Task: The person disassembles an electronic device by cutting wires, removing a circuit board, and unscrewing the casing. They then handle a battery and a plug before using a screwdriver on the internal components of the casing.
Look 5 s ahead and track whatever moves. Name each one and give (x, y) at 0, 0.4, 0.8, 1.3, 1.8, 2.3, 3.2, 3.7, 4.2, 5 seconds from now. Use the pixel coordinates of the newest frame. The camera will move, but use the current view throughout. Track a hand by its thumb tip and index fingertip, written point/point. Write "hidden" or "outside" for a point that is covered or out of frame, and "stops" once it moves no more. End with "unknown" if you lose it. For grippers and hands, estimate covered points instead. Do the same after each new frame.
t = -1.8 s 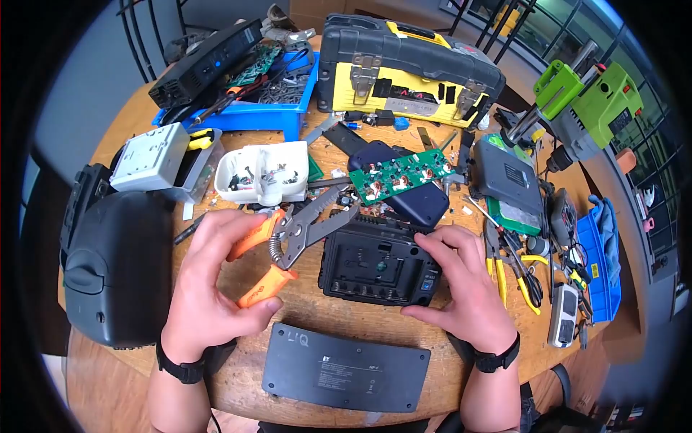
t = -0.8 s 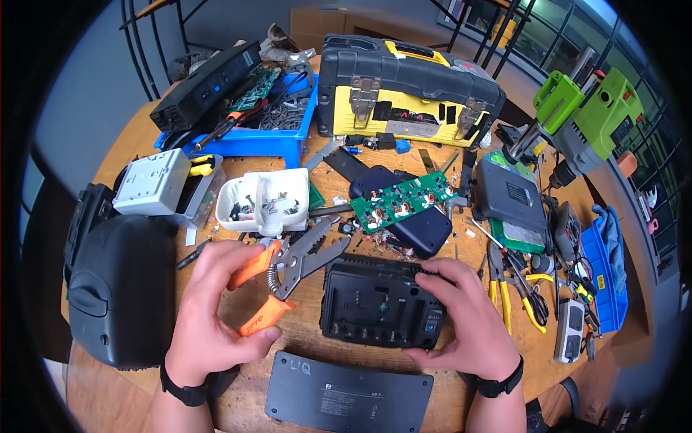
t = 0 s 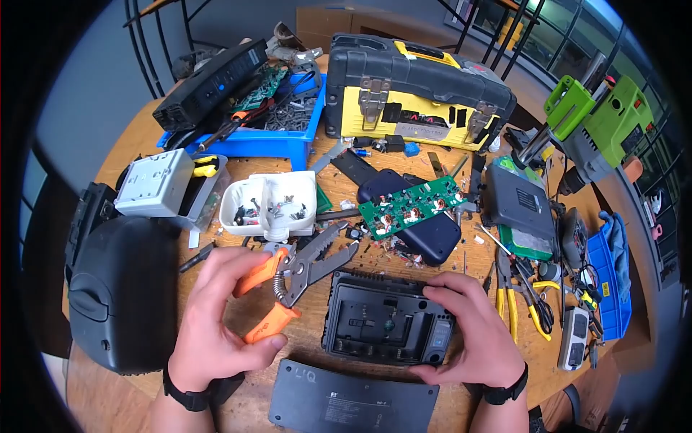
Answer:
orange-handled wire stripper: (290, 279) (290, 272) (293, 274) (293, 272) (281, 257) (288, 266) (291, 266) (289, 269) (296, 274) (277, 262)
left hand: (276, 342)/(264, 261) (277, 334)/(262, 258) (278, 338)/(266, 260) (278, 334)/(267, 261) (274, 315)/(261, 253) (280, 318)/(274, 255) (281, 321)/(271, 257) (277, 323)/(271, 258) (281, 328)/(267, 259) (280, 327)/(246, 244)
right hand: (414, 368)/(425, 294) (415, 361)/(428, 286) (413, 360)/(425, 286) (414, 355)/(425, 283) (541, 346)/(531, 342) unknown

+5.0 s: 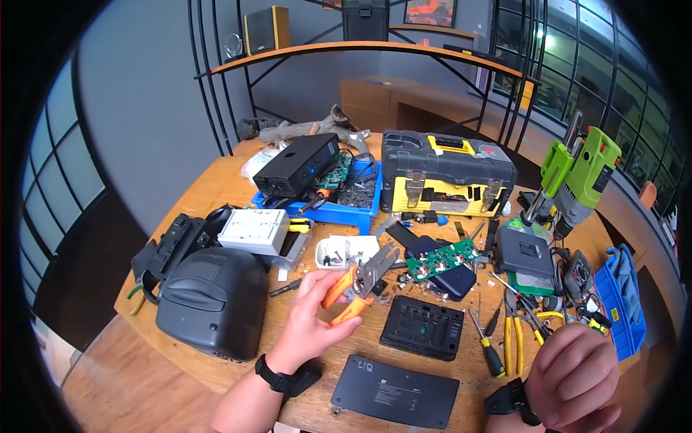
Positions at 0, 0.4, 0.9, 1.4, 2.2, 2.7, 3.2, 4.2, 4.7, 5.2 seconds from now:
orange-handled wire stripper: (362, 283) (321, 271) (330, 280) (330, 279) (366, 334) (369, 333) (371, 333) (376, 342) (376, 341) (350, 317)
left hand: (357, 323)/(346, 271) (295, 303)/(350, 272) (302, 299)/(361, 285) (296, 286)/(357, 296) (367, 364)/(368, 307) (369, 355)/(371, 304) (370, 358)/(368, 307) (370, 363)/(377, 315) (371, 363)/(377, 315) (356, 347)/(349, 296)

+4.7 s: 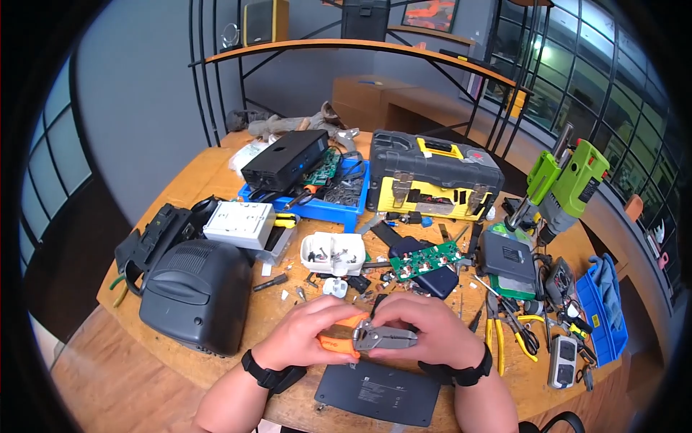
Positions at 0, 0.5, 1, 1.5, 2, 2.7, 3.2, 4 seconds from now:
orange-handled wire stripper: (361, 338) (334, 314) (426, 284) (496, 269) (503, 255) stops
left hand: (355, 360)/(362, 312) (341, 344)/(335, 293) (428, 316)/(421, 270) (495, 284)/(486, 258) (503, 270)/(497, 247) (504, 269)/(501, 248) (515, 251)/(511, 240) (373, 322)/(368, 316)
right hand: (370, 359)/(374, 327) (403, 330)/(407, 313) outside/(523, 421) outside outside/(551, 413) outside/(533, 413) outside/(510, 418) outside/(380, 426)

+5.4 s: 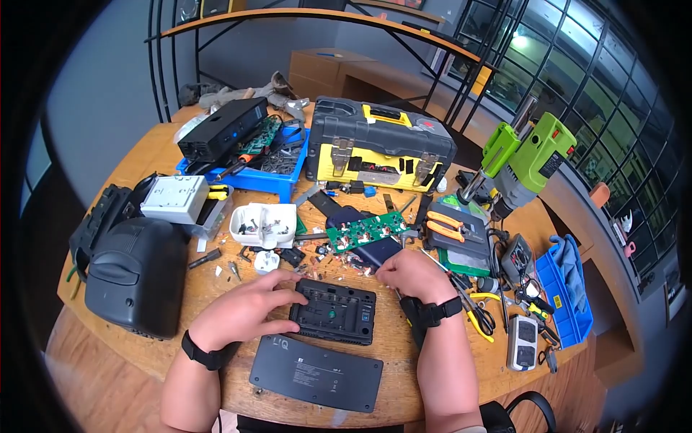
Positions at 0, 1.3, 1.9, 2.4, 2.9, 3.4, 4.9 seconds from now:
short thin piece of wire: hidden hidden hidden (303, 305) (295, 301) (295, 300) (296, 290)
left hand: (297, 332)/(302, 304) (296, 332)/(302, 305) (290, 308)/(291, 273) (289, 311)/(285, 289) (290, 310)/(288, 295) (289, 308)/(281, 298) (288, 307)/(276, 292)
right hand: (382, 278)/(383, 279) (383, 277)/(388, 273) (350, 273)/(353, 272) (304, 304)/(304, 297) unknown

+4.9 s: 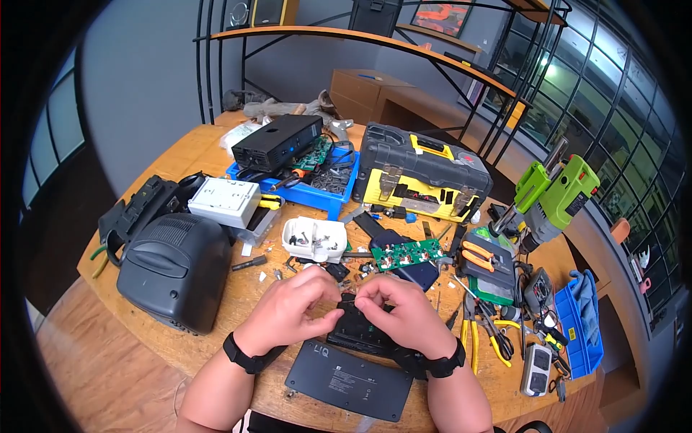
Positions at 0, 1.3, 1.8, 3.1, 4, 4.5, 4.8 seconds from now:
right hand: (356, 304)/(360, 298) (354, 310)/(357, 302) (351, 311)/(356, 304) (350, 320)/(355, 312) (358, 316)/(364, 309) stops

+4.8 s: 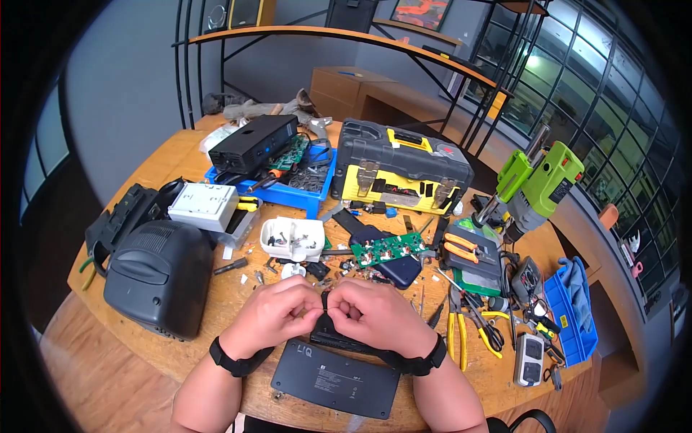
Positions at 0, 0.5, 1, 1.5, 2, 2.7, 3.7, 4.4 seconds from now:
orange-handled wire stripper: (472, 251) (472, 251) (472, 251) (472, 251) (472, 251) (474, 254) (336, 264) (338, 296)
short thin piece of wire: (325, 311) hidden hidden hidden hidden hidden hidden (385, 329)
left hand: (319, 315)/(314, 308) (315, 312)/(311, 306) (317, 305)/(312, 303) (332, 316)/(299, 322) (450, 256)/(445, 247) (465, 269)/(469, 242) (336, 287)/(348, 270) (363, 339)/(373, 312)
right hand: (334, 316)/(339, 308) (346, 305)/(354, 299) (442, 294)/(449, 295) (414, 314)/(417, 314) (476, 296)/(473, 300) (479, 297)/(477, 297) (434, 298)/(432, 298) (387, 332)/(392, 325)

